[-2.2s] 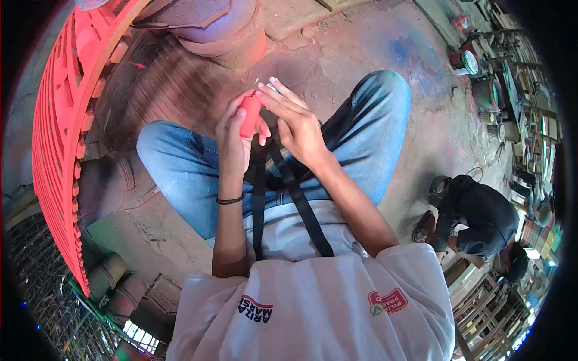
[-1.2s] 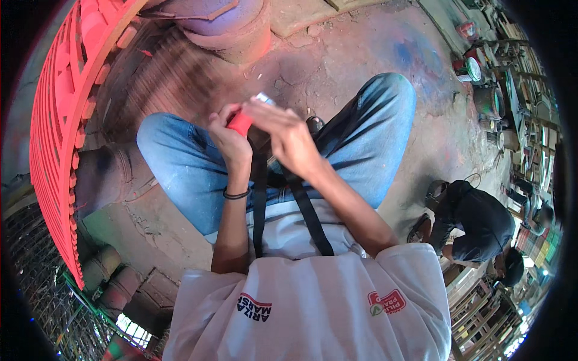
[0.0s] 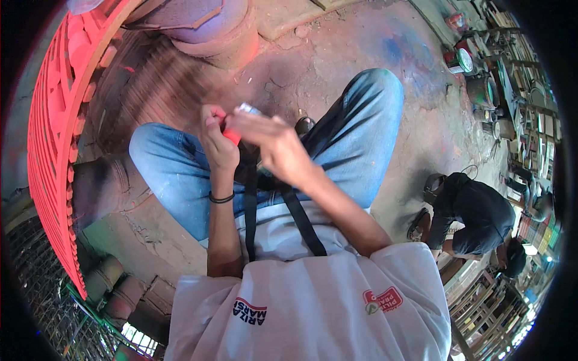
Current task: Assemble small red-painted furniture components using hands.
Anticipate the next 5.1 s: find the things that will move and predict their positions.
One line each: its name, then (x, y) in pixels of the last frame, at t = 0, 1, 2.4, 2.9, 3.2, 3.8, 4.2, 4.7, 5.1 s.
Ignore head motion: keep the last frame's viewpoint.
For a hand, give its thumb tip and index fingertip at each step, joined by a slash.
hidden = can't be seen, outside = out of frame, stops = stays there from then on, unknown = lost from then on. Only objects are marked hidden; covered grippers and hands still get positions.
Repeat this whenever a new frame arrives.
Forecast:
small red wooden block: (230, 133) (250, 122) (268, 116) (269, 156) (277, 166) (280, 168) (286, 168) (276, 107) (278, 121)
folded piece of sandpaper: (247, 110) hidden (318, 94) (315, 93) (313, 90) (311, 90) (312, 91) (311, 95) (309, 99)
left hand: (211, 118)/(225, 121) (251, 122)/(253, 98) (258, 114)/(273, 109) (266, 152)/(271, 145) (277, 165)/(280, 156) (282, 165)/(283, 159) (289, 164)/(291, 159) (287, 116)/(283, 94) (277, 133)/(277, 100)
right hand: (268, 143)/(237, 127) (247, 149)/(257, 125) (304, 113)/(311, 97) (305, 109)/(308, 94) (304, 108)/(306, 94) (302, 107)/(303, 95) (305, 107)/(306, 94) (314, 122)/(309, 95) (317, 132)/(298, 106)

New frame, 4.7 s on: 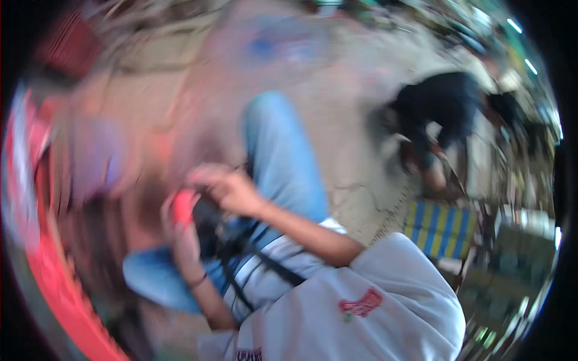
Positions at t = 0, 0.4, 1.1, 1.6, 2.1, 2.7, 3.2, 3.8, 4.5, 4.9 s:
small red wooden block: (183, 208) (191, 216) (187, 219) (185, 221) (183, 221) (186, 218) (184, 221) (179, 223) (187, 229) (199, 218)
folded piece of sandpaper: (197, 177) (196, 183) (194, 198) (193, 207) (192, 206) (193, 187) (189, 196) (189, 208) (190, 202) (193, 191)
left hand: (193, 208)/(181, 193) (194, 227)/(182, 201) (184, 228)/(182, 201) (186, 228)/(181, 201) (184, 229)/(179, 204) (187, 227)/(184, 199) (186, 231)/(181, 203) (182, 232)/(178, 208) (186, 233)/(182, 209) (203, 227)/(194, 204)
right hand: (216, 192)/(194, 181) (223, 198)/(192, 196) (218, 211)/(189, 213) (219, 219)/(191, 221) (218, 216)/(189, 218) (213, 201)/(186, 198) (212, 211)/(182, 207) (215, 228)/(184, 228) (215, 223)/(184, 220) (214, 206)/(191, 206)

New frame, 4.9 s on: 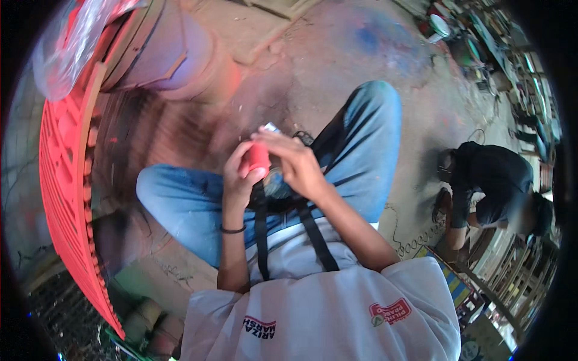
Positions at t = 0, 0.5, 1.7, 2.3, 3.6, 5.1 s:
folded piece of sandpaper: (270, 128) (278, 126) (280, 133) (262, 138) (265, 136) (268, 141)
left hand: (261, 168)/(258, 142) (257, 168)/(256, 144) (260, 169)/(258, 145) (259, 169)/(255, 147) (264, 180)/(257, 158) (270, 182)/(256, 160)
right hand: (282, 154)/(260, 141) (286, 150)/(262, 134) (286, 153)/(264, 130) (279, 164)/(252, 151) (282, 163)/(255, 155) (288, 162)/(262, 154)

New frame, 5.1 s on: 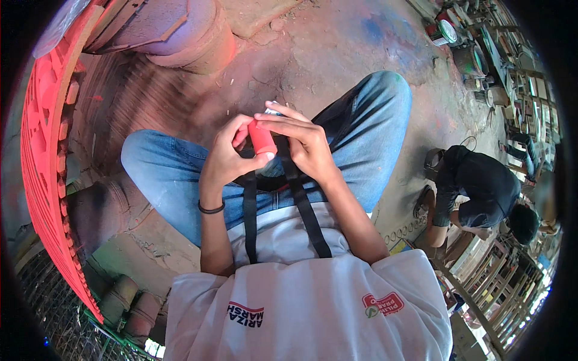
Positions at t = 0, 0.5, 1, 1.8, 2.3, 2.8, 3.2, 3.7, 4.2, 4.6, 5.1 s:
small red wooden block: (262, 139) (259, 132) (258, 132) (253, 130) (249, 133) (252, 132) (253, 135) (261, 137) stops
folded piece of sandpaper: (272, 112) (273, 104) (276, 103) (274, 101) (274, 103) (273, 103) (268, 110) (271, 106) (271, 108) (283, 103) (275, 116)
left hand: (269, 156)/(255, 131) (266, 146)/(262, 115) (262, 144)/(259, 114) (258, 144)/(254, 117) (250, 144)/(247, 120) (260, 147)/(254, 120) (261, 151)/(255, 124) (266, 155)/(263, 123) (268, 160)/(260, 133) (269, 160)/(256, 132) (268, 159)/(250, 137)
right hand: (290, 137)/(264, 125) (289, 133)/(263, 112) (288, 136)/(260, 116) (287, 138)/(259, 118) (283, 140)/(255, 119) (287, 139)/(258, 118) (286, 142)/(254, 122) (290, 142)/(256, 126) (290, 145)/(259, 128) (301, 136)/(271, 116) (294, 143)/(264, 131)

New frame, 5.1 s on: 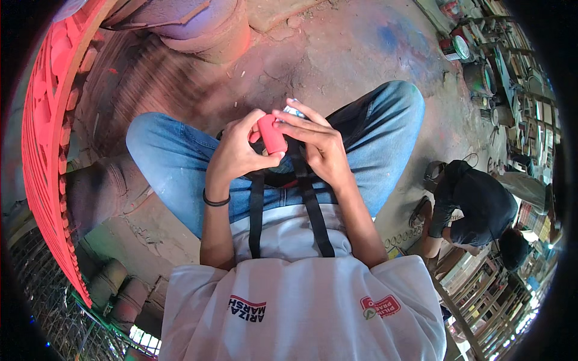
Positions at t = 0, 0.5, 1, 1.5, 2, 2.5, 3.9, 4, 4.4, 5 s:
small red wooden block: (272, 134) (272, 136) (278, 137) (280, 142) (279, 146) (278, 152) (267, 132) (268, 132) (269, 133) (267, 123)
folded piece of sandpaper: (293, 112) (295, 124) (298, 107) (293, 113) (292, 111) (292, 122) (298, 111) (296, 109) (291, 104) (287, 120)
left hand: (280, 154)/(264, 130) (280, 157)/(268, 133) (284, 158)/(270, 132) (285, 162)/(274, 133) (283, 170)/(276, 137) (281, 169)/(274, 144) (282, 131)/(283, 124) (283, 133)/(283, 126) (283, 135)/(275, 125) (272, 124)/(266, 117)
right hand: (307, 141)/(281, 125) (312, 155)/(285, 139) (310, 141)/(287, 120) (307, 144)/(280, 125) (312, 137)/(286, 121) (309, 152)/(281, 140) (309, 138)/(284, 121) (308, 136)/(282, 121) (305, 131)/(280, 115) (294, 141)/(276, 109)

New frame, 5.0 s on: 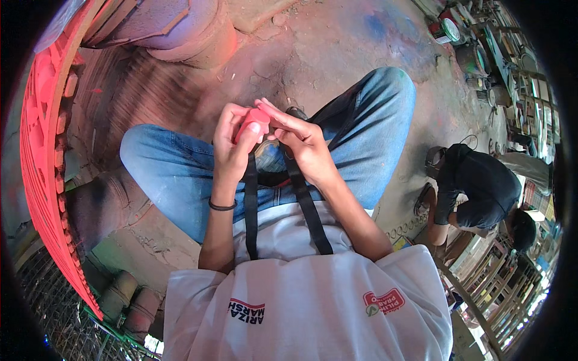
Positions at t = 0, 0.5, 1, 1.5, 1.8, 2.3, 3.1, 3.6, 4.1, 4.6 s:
small red wooden block: (253, 124) (245, 120) (239, 118) (243, 115) (244, 118) (242, 120) (239, 125) (233, 134) (221, 136) (214, 127)
folded piece of sandpaper: (274, 118) (280, 97) (284, 158) (291, 277) hidden hidden (260, 100) (254, 110) (248, 106) (258, 98)
left hand: (258, 124)/(252, 117) (257, 118)/(244, 108) (247, 115)/(237, 106) (256, 111)/(244, 104) (260, 113)/(248, 105) (244, 116)/(242, 105) (231, 109)/(241, 108) (222, 109)/(236, 114) (207, 113)/(228, 106) (200, 109)/(227, 104)
right hand: (283, 138)/(261, 108) (286, 135)/(260, 109) (323, 169)/(293, 158) (245, 302)/(219, 300) (210, 311)/(188, 307) (237, 226)/(212, 221) (276, 126)/(248, 109) (276, 132)/(246, 116) (270, 135)/(249, 115) (270, 129)/(254, 103)

